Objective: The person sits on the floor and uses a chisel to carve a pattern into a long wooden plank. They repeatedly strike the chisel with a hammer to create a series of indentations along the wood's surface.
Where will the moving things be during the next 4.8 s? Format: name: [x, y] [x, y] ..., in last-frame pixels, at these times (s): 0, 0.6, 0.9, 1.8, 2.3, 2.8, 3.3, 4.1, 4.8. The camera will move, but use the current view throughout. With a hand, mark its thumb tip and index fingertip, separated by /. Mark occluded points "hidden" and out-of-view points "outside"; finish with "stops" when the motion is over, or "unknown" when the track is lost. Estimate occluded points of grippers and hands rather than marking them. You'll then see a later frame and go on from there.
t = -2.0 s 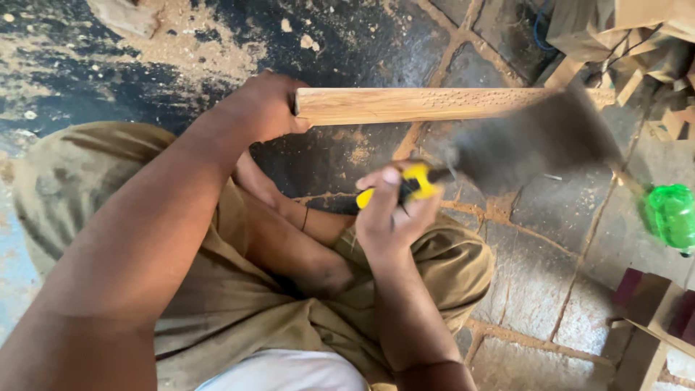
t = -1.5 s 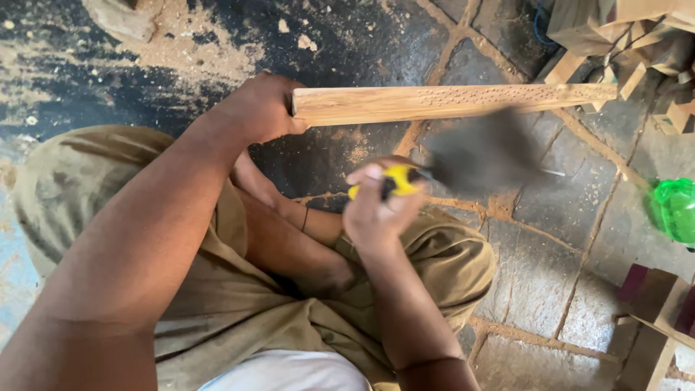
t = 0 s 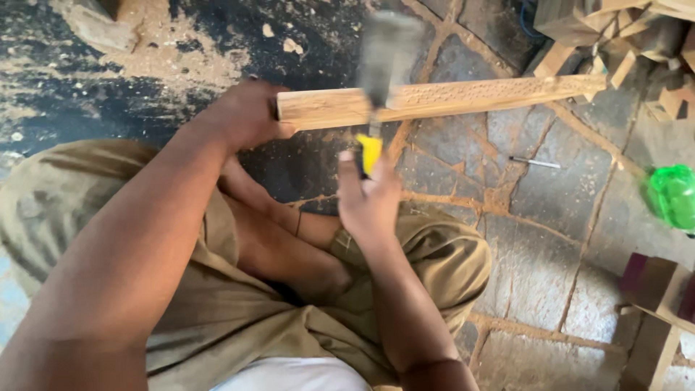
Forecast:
wide chisel with yellow and black handle: [376, 111] [486, 187] [409, 118] [457, 130] [493, 186] [440, 160] [391, 114] [487, 194] [435, 112]
wooden plank with indented edge: [440, 100] [446, 99] [446, 99] [445, 100] [454, 100] stops
right hand: [352, 153]/[362, 146] [391, 163]/[399, 161] [369, 150]/[376, 150] [385, 156]/[390, 153] [403, 162]/[410, 159] [385, 158]/[392, 158] [369, 146]/[379, 145] [408, 164]/[411, 164] [390, 146]/[399, 147]

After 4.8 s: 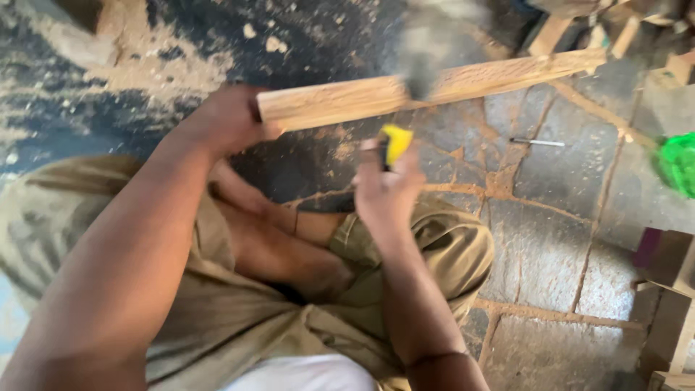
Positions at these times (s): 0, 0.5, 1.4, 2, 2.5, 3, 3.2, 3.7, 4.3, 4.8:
wide chisel with yellow and black handle: [410, 103] [473, 127] [469, 134] [383, 111] [371, 109] [381, 106] [438, 120] [422, 118] [390, 123] [409, 117]
wooden plank with indented edge: [437, 87] [432, 87] [429, 87] [431, 88] [432, 90] [437, 91] [429, 96] [434, 90] [377, 94] [367, 94]
left hand: [277, 132]/[277, 103] [277, 134]/[278, 104] [276, 134]/[276, 105] [275, 135]/[273, 104] [278, 135]/[276, 109] [278, 136]/[273, 106] [282, 140]/[278, 103] [297, 111]/[279, 96] [218, 22]/[207, 34] [219, 22]/[209, 25]
right hand: [369, 142]/[379, 142] [386, 147]/[395, 142] [393, 152]/[400, 151] [363, 146]/[375, 142] [361, 141]/[370, 139] [362, 143]/[375, 137] [395, 143]/[401, 144] [383, 148]/[389, 155] [344, 160]/[353, 160] [347, 149]/[349, 145]

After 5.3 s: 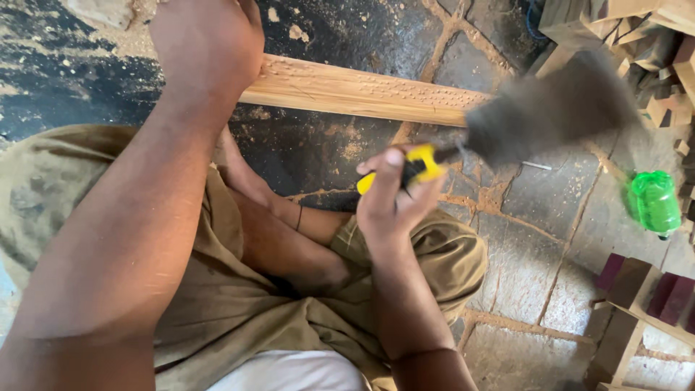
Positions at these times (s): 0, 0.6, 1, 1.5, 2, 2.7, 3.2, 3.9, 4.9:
wide chisel with yellow and black handle: [469, 147] [358, 113] [400, 122] [369, 106] [370, 97] [407, 137] [340, 96] [463, 144] [362, 114]
left hand: outside/[232, 1] [234, 0]/outside [234, 1]/[223, 1] outside outside/[220, 1] outside outside outside outside
right hand: [377, 149]/[383, 151] [355, 146]/[368, 144] [372, 148]/[376, 150] [354, 139]/[366, 138] [351, 141]/[361, 141] [357, 139]/[362, 139] [332, 131]/[346, 132] [370, 146]/[378, 144] [348, 145]/[356, 143]

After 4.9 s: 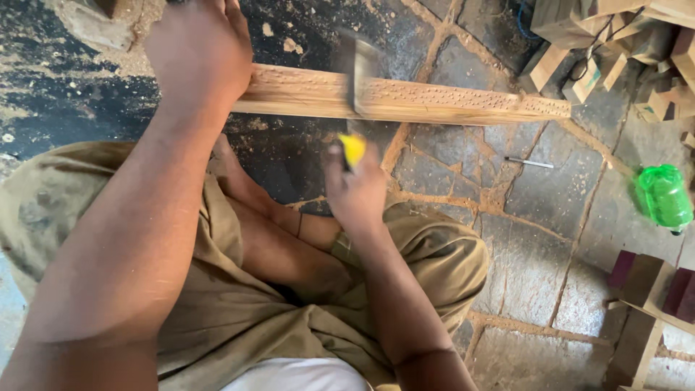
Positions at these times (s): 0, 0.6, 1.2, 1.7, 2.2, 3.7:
wide chisel with yellow and black handle: [353, 117] [368, 94] [403, 129] [467, 221] [461, 126] [387, 11]
wooden plank with indented edge: [389, 100] [391, 102] [380, 98] [368, 98] [368, 98] [374, 97]
left hand: [229, 7]/[217, 3] [228, 4]/[216, 9] outside/[219, 22] unknown
right hand: [341, 148]/[349, 146] [348, 138]/[357, 134] [372, 161]/[397, 135] [461, 221]/[439, 173] [434, 101]/[408, 94] [319, 32]/[321, 13]

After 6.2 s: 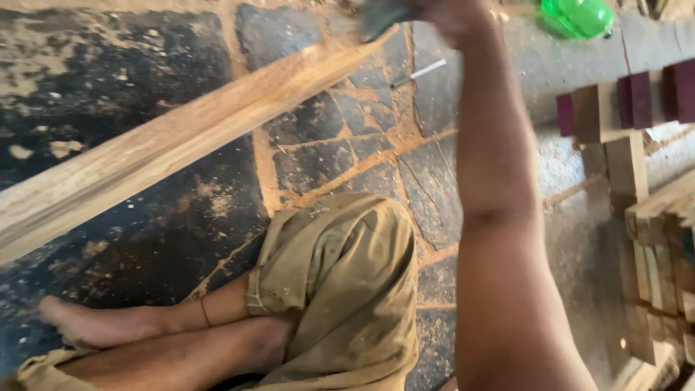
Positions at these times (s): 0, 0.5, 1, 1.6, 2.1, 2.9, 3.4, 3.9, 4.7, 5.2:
wide chisel with yellow and black handle: [386, 13] [390, 125] [362, 134] stops
wooden plank with indented edge: hidden hidden [136, 180] [63, 211] outside hidden hidden hidden hidden hidden
right hand: outside/[393, 0] [389, 153]/[397, 146] [383, 126]/[369, 107] [326, 27]/[292, 13] [166, 208]/[164, 157] unknown

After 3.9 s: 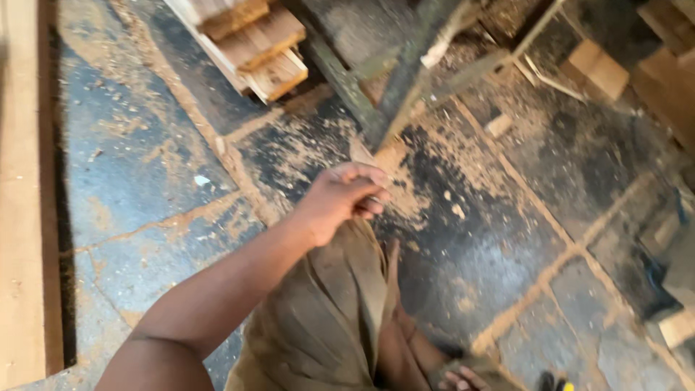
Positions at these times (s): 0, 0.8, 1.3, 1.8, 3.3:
pale smooth wooden plank: hidden outside outside outside [427, 233]
left hand: [377, 178]/[380, 179] [468, 294]/[455, 280] unknown
right hand: [489, 355]/[499, 351] outside outside outside outside

